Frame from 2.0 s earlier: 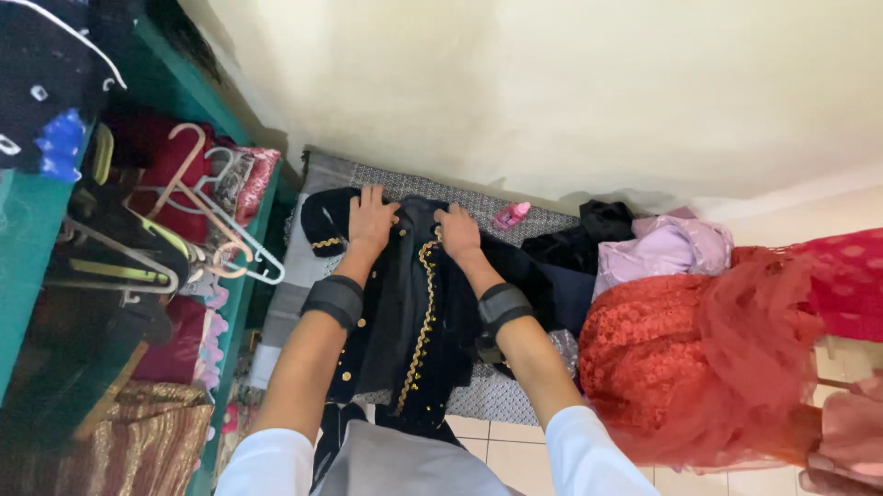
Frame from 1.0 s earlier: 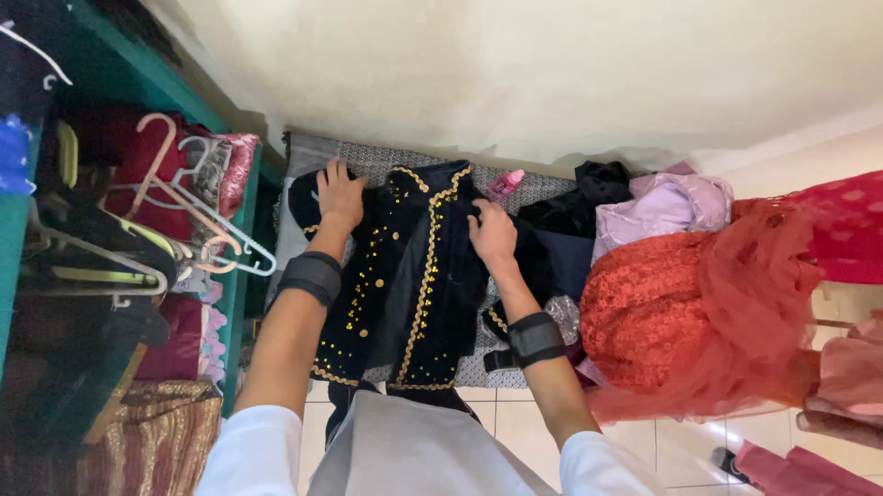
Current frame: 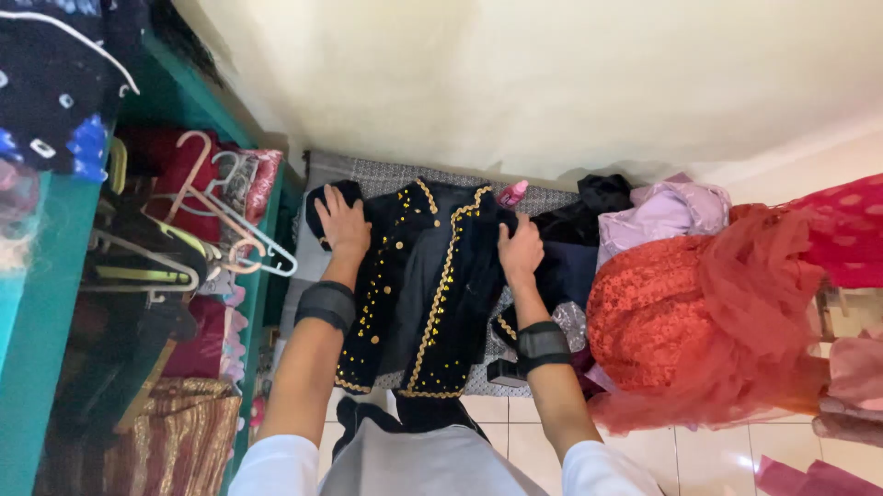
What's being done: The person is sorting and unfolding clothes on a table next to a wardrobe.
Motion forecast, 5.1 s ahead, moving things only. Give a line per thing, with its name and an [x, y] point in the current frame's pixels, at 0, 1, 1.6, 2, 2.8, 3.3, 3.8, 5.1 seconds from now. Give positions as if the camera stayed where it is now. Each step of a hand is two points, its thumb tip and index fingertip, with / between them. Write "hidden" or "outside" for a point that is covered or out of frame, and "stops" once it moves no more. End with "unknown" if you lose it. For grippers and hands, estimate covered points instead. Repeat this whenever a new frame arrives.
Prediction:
black velvet jacket with gold trim: [421, 287] [418, 280] [423, 269] [412, 276] [414, 299] [409, 319] [407, 319] [422, 355]
left hand: [361, 217]/[353, 196] [409, 216]/[405, 209] [420, 199]/[415, 179] [376, 298]/[357, 280] [351, 408]/[354, 376] [352, 416]/[346, 412] [349, 416]/[346, 412] [420, 446]/[415, 426]
right hand: [506, 220]/[519, 214] [454, 210]/[455, 202] [451, 203]/[456, 187] [431, 273]/[435, 254] [419, 413]/[416, 380] [410, 435]/[410, 401] [414, 419]/[416, 415] [511, 404]/[513, 404]

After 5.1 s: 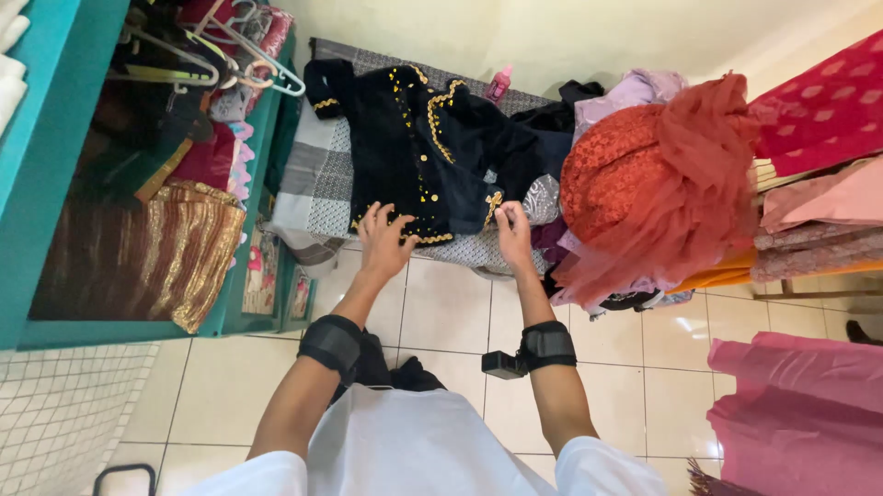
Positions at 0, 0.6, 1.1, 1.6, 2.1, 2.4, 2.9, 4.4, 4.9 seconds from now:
black velvet jacket with gold trim: [421, 154] [426, 166] [427, 165] [423, 169] [423, 170] [425, 171] [426, 174] [428, 169] [420, 176]
left hand: [416, 240]/[413, 221] [369, 254]/[368, 228] [367, 232]/[363, 222] [335, 235]/[328, 230] [355, 248]/[351, 230] [339, 240]/[333, 238] [349, 242]/[340, 239] [360, 45]/[353, 44] [391, 89]/[402, 68]
right hand: [497, 209]/[499, 210] [468, 232]/[469, 225] [470, 218]/[471, 215] [501, 250]/[495, 253] [475, 251]/[480, 246] [500, 266]/[504, 261] [485, 246]/[496, 254] [503, 53]/[506, 56] [439, 82]/[436, 70]

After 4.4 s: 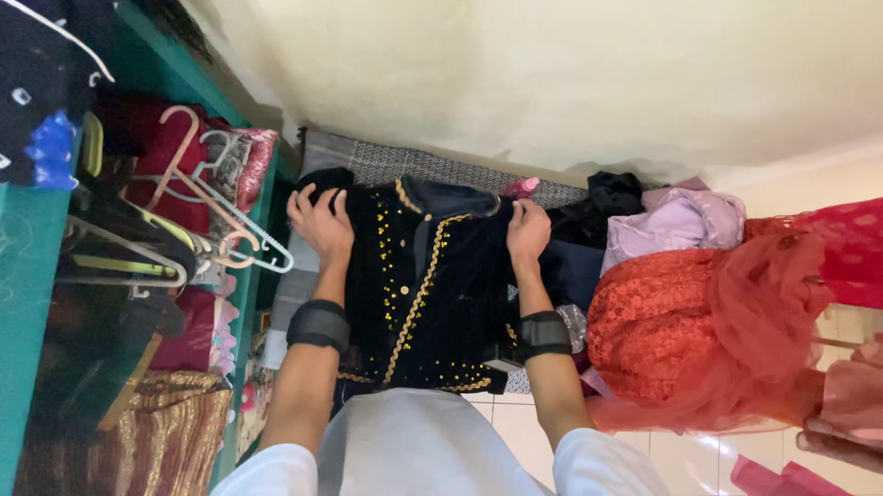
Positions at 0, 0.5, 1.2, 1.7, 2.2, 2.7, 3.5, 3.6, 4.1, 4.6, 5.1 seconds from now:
small pink spray bottle: [521, 189] [521, 189] [521, 189] [521, 189] [521, 189] [521, 189] [546, 266] [547, 282] [519, 353] [559, 389] [552, 380]
left hand: [342, 194]/[334, 191] [380, 253]/[393, 230] [397, 206]/[394, 196] [390, 233]/[388, 203] [381, 258]/[376, 219] [381, 270]/[367, 232] [397, 326]/[394, 301] [390, 338]/[388, 312] [342, 422]/[338, 397] [378, 435]/[372, 411] [407, 434]/[400, 412]
right hand: [516, 202]/[519, 202] [438, 234]/[435, 219] [436, 229]/[429, 212] [428, 208]/[431, 204] [452, 230]/[455, 221] [521, 199]/[548, 182] [552, 279]/[566, 264] [543, 300]/[556, 284] [501, 401]/[544, 374] [541, 435]/[584, 423] [542, 423]/[578, 391]

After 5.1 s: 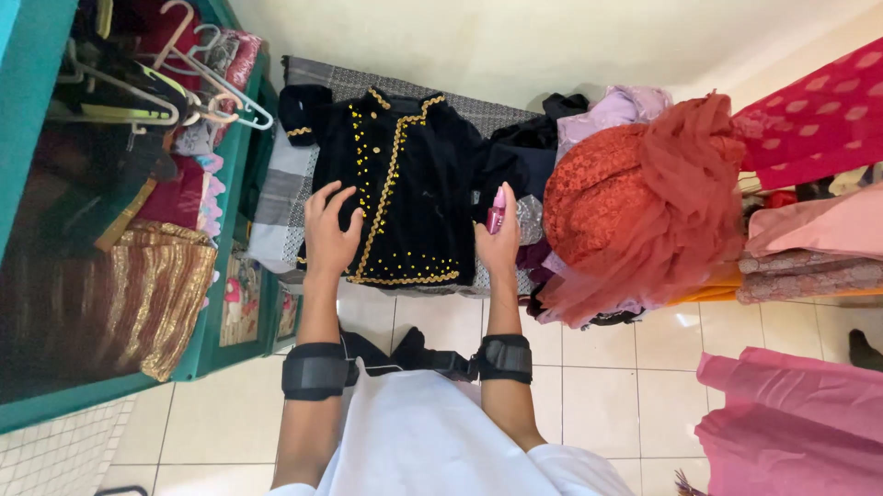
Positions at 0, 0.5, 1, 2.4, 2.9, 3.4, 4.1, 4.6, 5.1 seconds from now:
small pink spray bottle: [497, 212] [448, 198] [491, 112] stops
left hand: [359, 212]/[352, 190] [332, 214]/[325, 193] [308, 215]/[301, 194] [338, 179]/[315, 137] [353, 194]/[327, 153] [362, 181]/[339, 140] [372, 91]/[360, 59] [371, 109]/[360, 80] [368, 133]/[357, 105]
right hand: [481, 225]/[506, 181] [438, 200]/[448, 201] [483, 103]/[495, 94] [424, 194]/[423, 192] [461, 183]/[461, 182] [494, 126]/[498, 123] [514, 11]/[521, 13] [542, 3]/outside [529, 64]/[528, 55]

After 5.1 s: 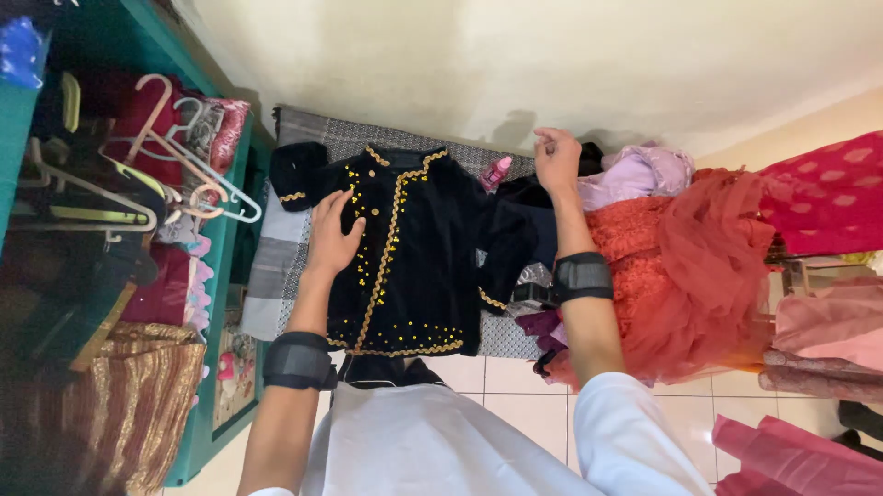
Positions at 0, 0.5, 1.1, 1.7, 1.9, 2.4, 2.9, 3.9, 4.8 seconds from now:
small pink spray bottle: [495, 172] [499, 175] [496, 226] [467, 312] [459, 331] [450, 369] [443, 377] [356, 370] [398, 361]
left hand: [361, 222]/[348, 192] [352, 224]/[339, 194] [382, 257]/[372, 227] [331, 330]/[314, 302] [311, 351]/[295, 325] [278, 381]/[262, 351] [275, 385]/[259, 356] [244, 397]/[228, 370] [256, 380]/[241, 354]
right hand: [539, 139]/[539, 129] [489, 184]/[495, 167] [483, 221]/[490, 218] [456, 337]/[476, 300] [444, 354]/[466, 320] [434, 394]/[455, 365] [425, 404]/[447, 374] [337, 404]/[341, 366] [378, 391]/[394, 354]

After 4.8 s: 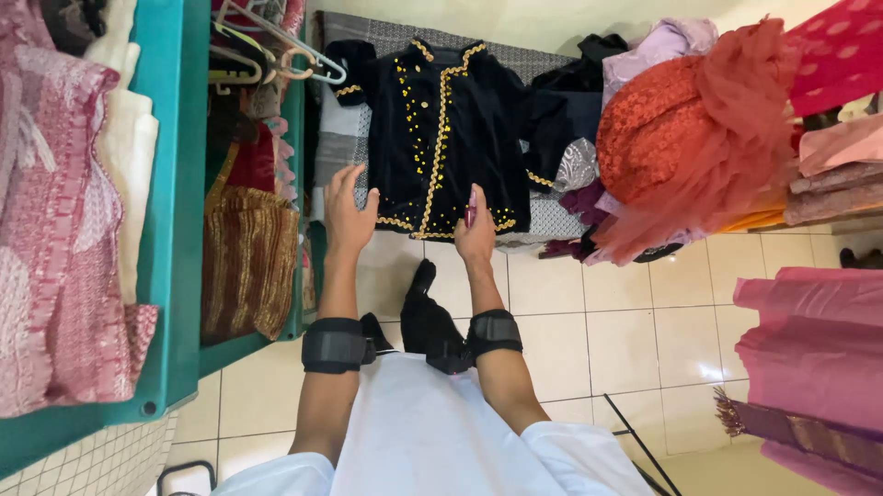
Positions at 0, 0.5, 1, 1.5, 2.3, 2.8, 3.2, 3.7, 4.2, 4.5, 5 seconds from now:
small pink spray bottle: [470, 211] [523, 154] [558, 138] [577, 128] [587, 86] [549, 54] [532, 35] [509, 47] [495, 63] [486, 69] [462, 55]
left hand: [374, 189]/[361, 164] [399, 130]/[387, 104] [423, 93]/[413, 67] [426, 94]/[417, 69] [437, 59]/[428, 32] [430, 53]/[418, 26] [417, 56]/[404, 32] [410, 52]/[396, 28] [412, 59]/[398, 37] [403, 69]/[388, 47] [388, 84]/[371, 62]
right hand: [463, 223]/[477, 183] [516, 163]/[533, 124] [548, 147]/[572, 111] [569, 138]/[594, 99] [582, 101]/[595, 60] [547, 68]/[551, 27] [529, 51]/[533, 4] [509, 63]/[506, 22] [495, 77]/[486, 36] [485, 84]/[474, 44] [464, 71]/[453, 28]

